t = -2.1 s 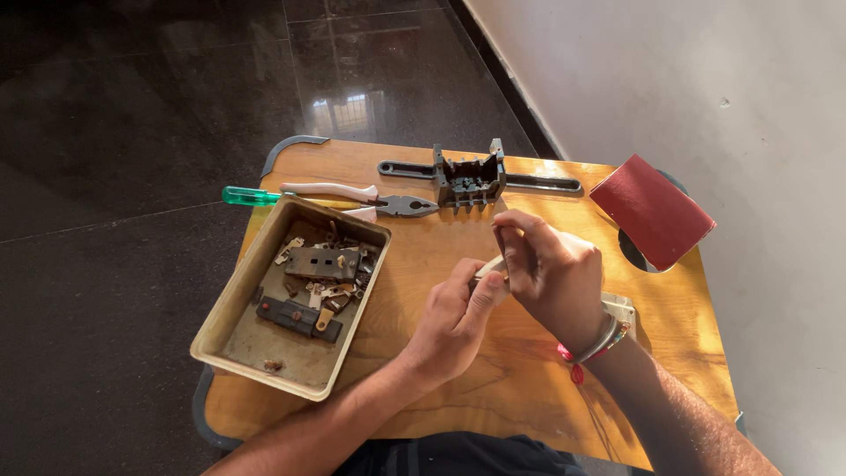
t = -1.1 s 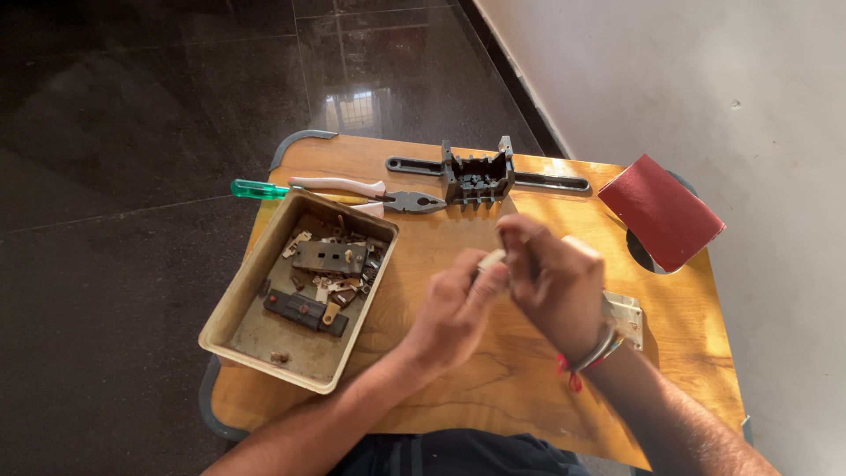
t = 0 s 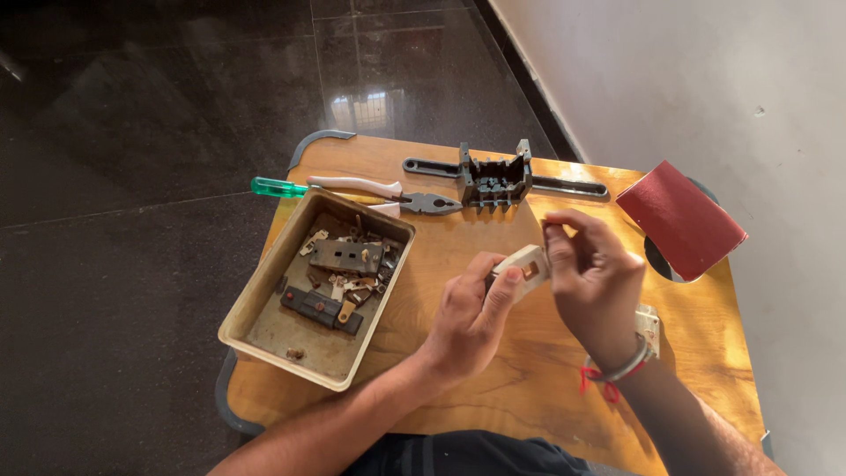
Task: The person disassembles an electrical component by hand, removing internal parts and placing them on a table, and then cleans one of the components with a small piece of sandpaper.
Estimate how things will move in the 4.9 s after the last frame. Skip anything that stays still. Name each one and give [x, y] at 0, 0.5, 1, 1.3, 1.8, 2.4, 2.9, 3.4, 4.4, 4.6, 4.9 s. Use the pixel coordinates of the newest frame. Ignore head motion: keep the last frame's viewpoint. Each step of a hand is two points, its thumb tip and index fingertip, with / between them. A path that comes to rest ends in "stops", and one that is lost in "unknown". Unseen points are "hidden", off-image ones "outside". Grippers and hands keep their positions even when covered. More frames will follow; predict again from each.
small white electrical component with thin wire: [522, 271] [508, 268] [508, 263] [509, 262] [505, 253] [524, 267] [522, 274] [523, 279] [533, 274] [520, 266] [519, 261]
small folded piece of red sandpaper: [546, 247] [535, 250] [523, 253] [525, 252] [546, 256] [571, 260] [535, 266] [534, 265] [605, 239] [613, 245] [596, 252]
left hand: [512, 271]/[515, 274] [513, 270]/[518, 275] [506, 270]/[510, 273] [510, 270]/[510, 271] [501, 268]/[506, 258] [536, 293]/[521, 255] [526, 298]/[516, 258] [528, 305]/[517, 274] [547, 305]/[529, 266] [542, 301]/[515, 264] [532, 290]/[514, 266]
right hand: [555, 225]/[554, 214] [523, 253]/[524, 241] [526, 244]/[530, 232] [529, 239]/[533, 227] [528, 253]/[530, 246] [581, 238]/[589, 219] [541, 251]/[544, 242] [541, 249]/[546, 245] [611, 208]/[592, 200] [618, 230]/[601, 206] [603, 237]/[581, 214]

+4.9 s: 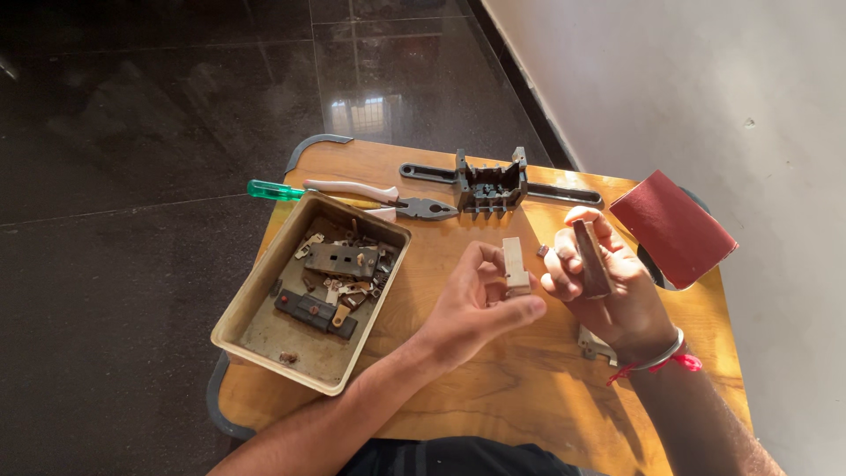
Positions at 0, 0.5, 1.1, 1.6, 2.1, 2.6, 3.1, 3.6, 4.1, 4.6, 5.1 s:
small white electrical component with thin wire: [514, 267] [521, 270] [514, 264] [523, 251] [522, 246] [527, 253] [519, 242] [525, 255] stops
small folded piece of red sandpaper: [591, 258] [566, 271] [531, 255] [550, 248] [556, 266] [551, 261] [544, 258] [537, 248] [537, 261] [541, 258] [545, 250]
left hand: [528, 295]/[510, 272] [513, 273]/[512, 250] [521, 277]/[508, 260] [537, 262]/[528, 237] [536, 265]/[528, 233] [540, 266]/[533, 238] [536, 253]/[531, 232] [526, 258]/[519, 235] [514, 251]/[511, 235] [509, 255]/[515, 235] [525, 263]/[520, 235]
right hand: [598, 243]/[576, 221] [569, 251]/[561, 230] [536, 291]/[528, 239] [560, 258]/[557, 247] [548, 277]/[553, 247] [552, 263]/[548, 228] [550, 274]/[544, 230] [546, 274]/[540, 236] [539, 279]/[535, 244] [544, 268]/[539, 228] [606, 251]/[587, 229]

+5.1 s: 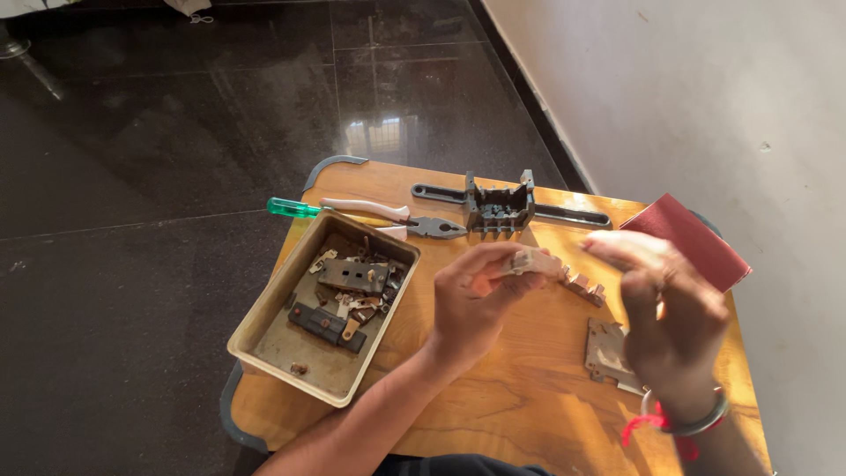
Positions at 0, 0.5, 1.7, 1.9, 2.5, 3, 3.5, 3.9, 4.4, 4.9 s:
small white electrical component with thin wire: [534, 264] [552, 293] [519, 285] [518, 281] [517, 284] [536, 292] [517, 281] [526, 284] [534, 281] [522, 274]
small folded piece of red sandpaper: [556, 265] [560, 257] [526, 277] [520, 276] [523, 276] [529, 270] [531, 291] [551, 289] [563, 266] [538, 267]
left hand: [536, 277]/[532, 250] [527, 268]/[556, 268] [504, 257]/[519, 254] [497, 256]/[510, 252] [492, 260]/[504, 253] [511, 270]/[525, 266] [500, 258]/[515, 256] [503, 257]/[519, 256] [509, 258]/[523, 247] [513, 263]/[514, 246]
right hand: [616, 267]/[597, 245] [573, 277]/[576, 255] [545, 302]/[529, 268] [542, 309]/[522, 274] [546, 308]/[527, 276] [560, 304]/[536, 278] [567, 317]/[545, 289] [582, 316]/[556, 294] [609, 290]/[589, 270] [557, 297]/[545, 270]

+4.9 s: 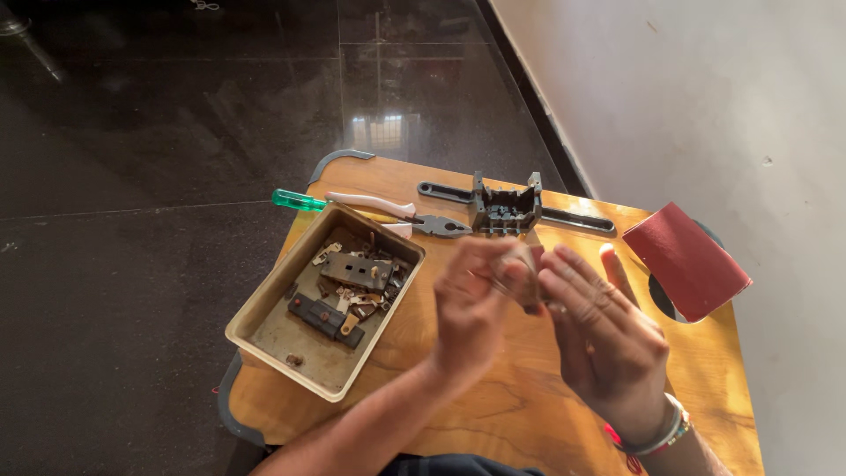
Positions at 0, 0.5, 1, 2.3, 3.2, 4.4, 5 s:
small white electrical component with thin wire: [524, 278] [511, 261] [528, 280] [541, 296] [533, 300] [528, 311] [527, 340]
small folded piece of red sandpaper: [539, 271] [529, 277] [561, 258] [581, 187] [636, 135] [603, 224] [572, 300]
left hand: [515, 267]/[516, 250] [499, 255]/[499, 239] [512, 269]/[511, 254] [553, 298]/[542, 280] [543, 299]/[534, 284] [536, 291]/[539, 276] [552, 292]/[552, 307]
right hand: [558, 302]/[547, 274] [555, 303]/[539, 280] [597, 267]/[579, 265] [647, 166]/[634, 162] [664, 167]/[647, 167] [616, 243]/[599, 252] [594, 301]/[584, 304]

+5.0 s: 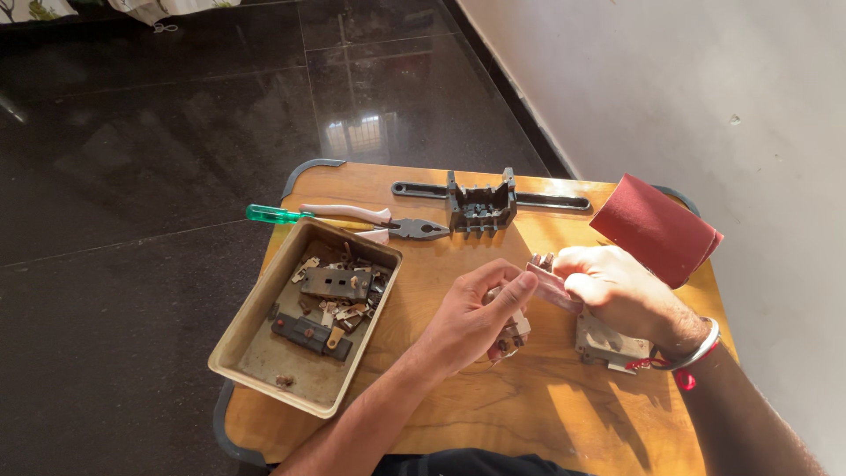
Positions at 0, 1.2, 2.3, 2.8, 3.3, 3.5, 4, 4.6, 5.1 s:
small white electrical component with thin wire: [510, 331] [491, 298] [498, 308] [496, 308] [500, 309] [501, 306] [501, 317] [489, 272] [508, 273]
small folded piece of red sandpaper: [553, 287] [509, 249] [521, 258] [522, 260] [516, 257] [517, 255] [533, 270] [547, 242] [557, 230]
left hand: [530, 281]/[533, 295] [496, 265]/[500, 260] [505, 274]/[501, 281] [508, 277]/[502, 282] [503, 275]/[500, 282] [502, 275]/[500, 281] [502, 273]/[510, 284] [493, 295]/[480, 230] [512, 294]/[490, 228]
right hand: [574, 285]/[566, 289] [559, 271]/[596, 208] [560, 295]/[574, 249] [562, 310]/[599, 191] [567, 293]/[615, 211] [571, 294]/[615, 207] [556, 276]/[558, 223] [567, 258]/[565, 244] [541, 275]/[536, 269]

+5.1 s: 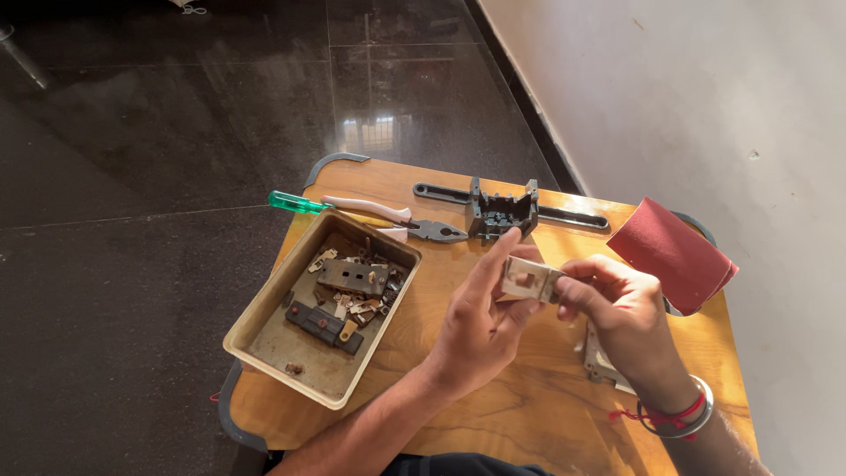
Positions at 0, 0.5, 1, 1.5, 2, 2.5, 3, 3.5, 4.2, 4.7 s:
small white electrical component with thin wire: [531, 280] [526, 282] [531, 288] [531, 284] [525, 293] [515, 295] [517, 296] [544, 291] [539, 297] [530, 291]
small folded piece of red sandpaper: [586, 241] [597, 231] [558, 278] [547, 284] [576, 259] [539, 292] [547, 300] [561, 292] [559, 284] [547, 299]
left hand: [535, 301]/[519, 234] [545, 306]/[533, 261] [549, 304]/[532, 259] [546, 305]/[529, 252] [506, 274]/[549, 268] [498, 266]/[532, 278] [492, 264]/[535, 289] [524, 250]/[557, 277] [514, 257]/[542, 282] [505, 250]/[536, 270]
right hand: [563, 285]/[557, 279] [605, 262]/[599, 253] [561, 298]/[577, 271] [559, 313]/[544, 274] [601, 281]/[593, 260] [551, 303]/[543, 265] [550, 276]/[549, 277] [575, 254]/[583, 268] [561, 259]/[575, 265] [550, 269]/[555, 284]

